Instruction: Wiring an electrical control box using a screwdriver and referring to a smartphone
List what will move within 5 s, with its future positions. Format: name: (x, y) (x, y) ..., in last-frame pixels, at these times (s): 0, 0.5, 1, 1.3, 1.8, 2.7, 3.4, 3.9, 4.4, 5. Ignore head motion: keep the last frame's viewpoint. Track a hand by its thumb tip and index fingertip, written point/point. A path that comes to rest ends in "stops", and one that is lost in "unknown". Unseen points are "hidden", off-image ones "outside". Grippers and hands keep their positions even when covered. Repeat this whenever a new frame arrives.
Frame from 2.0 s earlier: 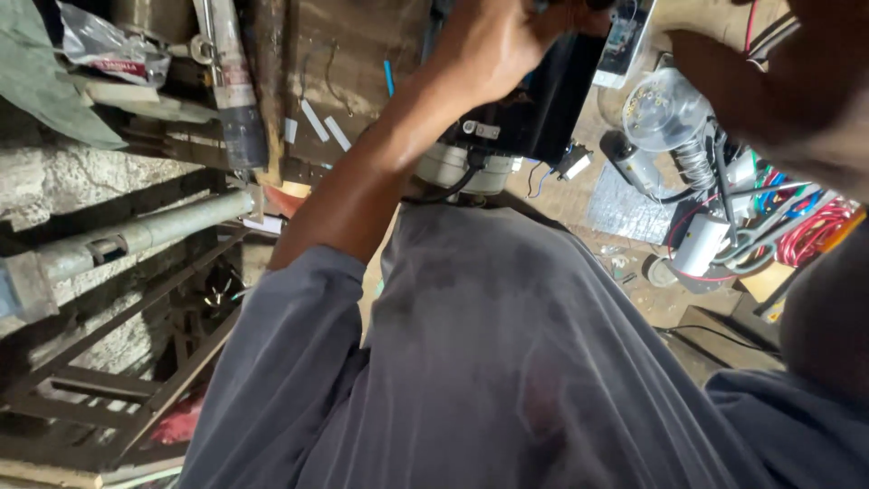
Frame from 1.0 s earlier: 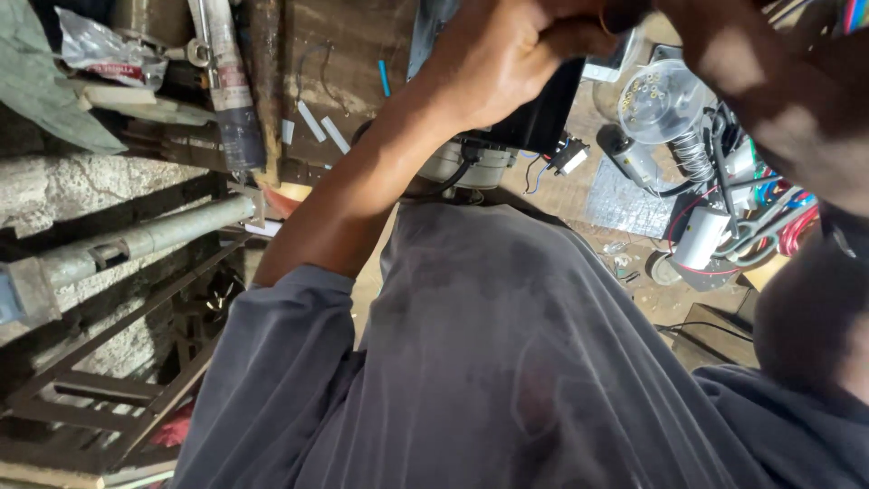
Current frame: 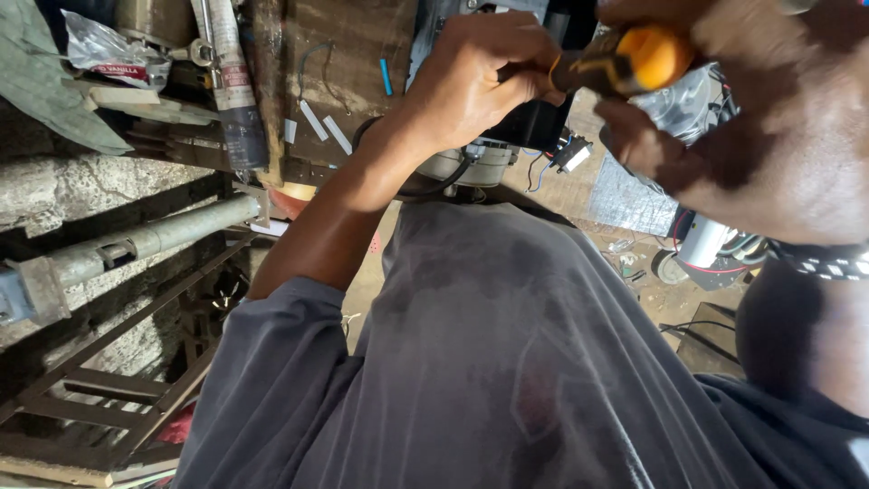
orange and black screwdriver: (608, 65) (599, 71) (624, 86) (667, 76) (619, 192) (627, 129) (566, 124) (559, 124) (547, 125) (519, 125)
black electrical control box with motor: (513, 82) (513, 82) (513, 82) (513, 82) (529, 69) (479, 91) (435, 93) stops
black power cable: (448, 181) (448, 181) (448, 181) (448, 181) (448, 181) (353, 139) (340, 161) stops
left hand: (568, 85)/(553, 84) (553, 77)/(546, 81) (512, 52)/(520, 15) (455, 70)/(459, 49) (515, 77)/(495, 73) (441, 142)/(435, 143) (479, 141)/(451, 141) (464, 144)/(448, 132) (484, 149)/(445, 144) (477, 144)/(448, 133)
right hand: (597, 92)/(613, 21) (561, 76)/(655, 12) (599, 26)/(611, 51) (686, 70)/(656, 95) (617, 201)/(620, 186) (681, 150)/(726, 125) (604, 126)/(641, 108) (596, 126)/(635, 111) (557, 109)/(581, 87) (535, 158)/(502, 132)

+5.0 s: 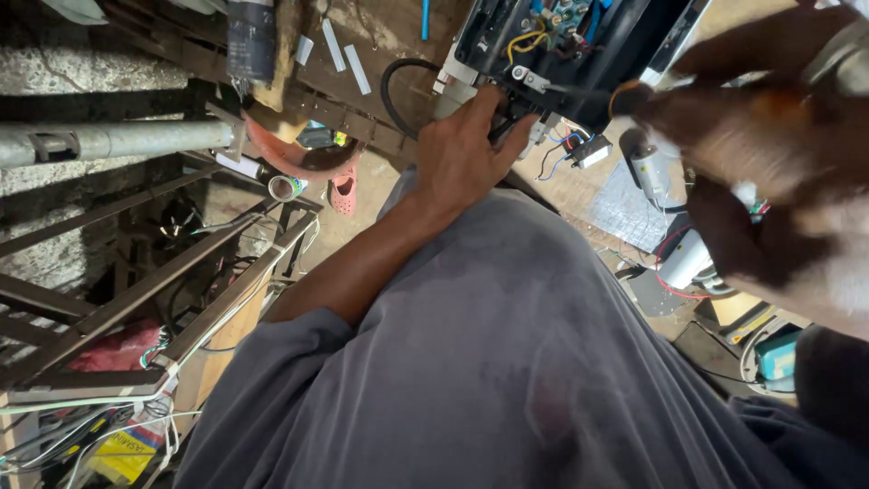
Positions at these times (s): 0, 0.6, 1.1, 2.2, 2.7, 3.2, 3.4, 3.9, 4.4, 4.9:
orange and black screwdriver: (659, 102) (652, 76) (647, 56) (643, 51) (636, 43) (646, 56) (634, 47) (633, 42) (654, 52) (677, 66)
left hand: (530, 123)/(501, 103) (593, 91)/(617, 59) (595, 93)/(604, 60) (586, 81)/(582, 72) (577, 80)/(573, 74) (577, 81)/(579, 69) (582, 84)/(589, 58) (585, 72)/(586, 57) (546, 79)/(561, 72) (533, 75)/(520, 66)
right hand: (660, 144)/(636, 106) (728, 84)/(661, 83) (651, 73)/(623, 40) (625, 67)/(627, 24) (617, 64)/(644, 63) (604, 159)/(614, 92) (608, 70)/(633, 67) (614, 99)/(650, 52) (696, 68)/(634, 51) (733, 96)/(710, 87)

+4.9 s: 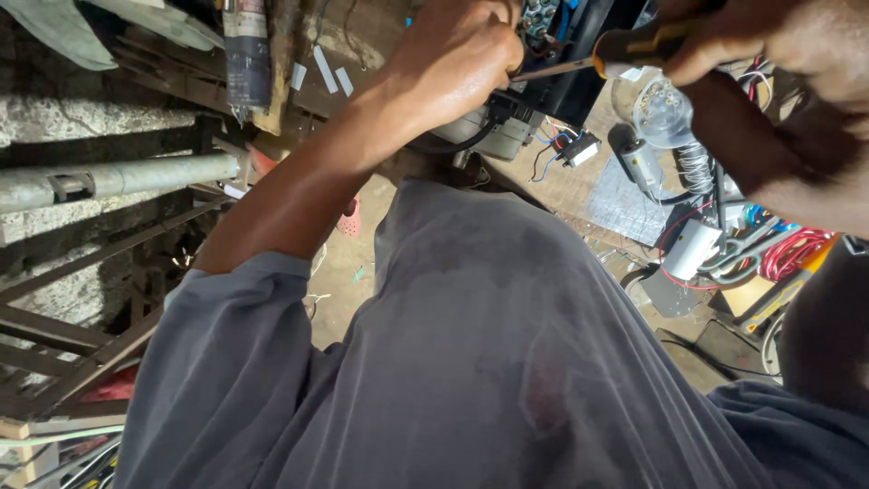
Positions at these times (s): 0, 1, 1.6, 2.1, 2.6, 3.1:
orange and black screwdriver: (631, 48) (552, 102) (568, 100) (667, 181) (623, 184) (629, 190)
black electrical control box with motor: (550, 48) (550, 48) (550, 48) (542, 45) (525, 51) (528, 55)
black power cable: (448, 149) (448, 149) (448, 149) (396, 77) (382, 96) (385, 102)
left hand: (505, 71)/(490, 63) (504, 86)/(498, 80) (521, 85)/(501, 79) (497, 119)/(478, 113) (516, 119)/(489, 106) (522, 133)/(490, 106)
right hand: (689, 72)/(665, 65) (528, 94)/(527, 79) (543, 90)/(545, 79) (642, 171)/(647, 163) (617, 177)/(624, 179) (624, 192)/(637, 172)

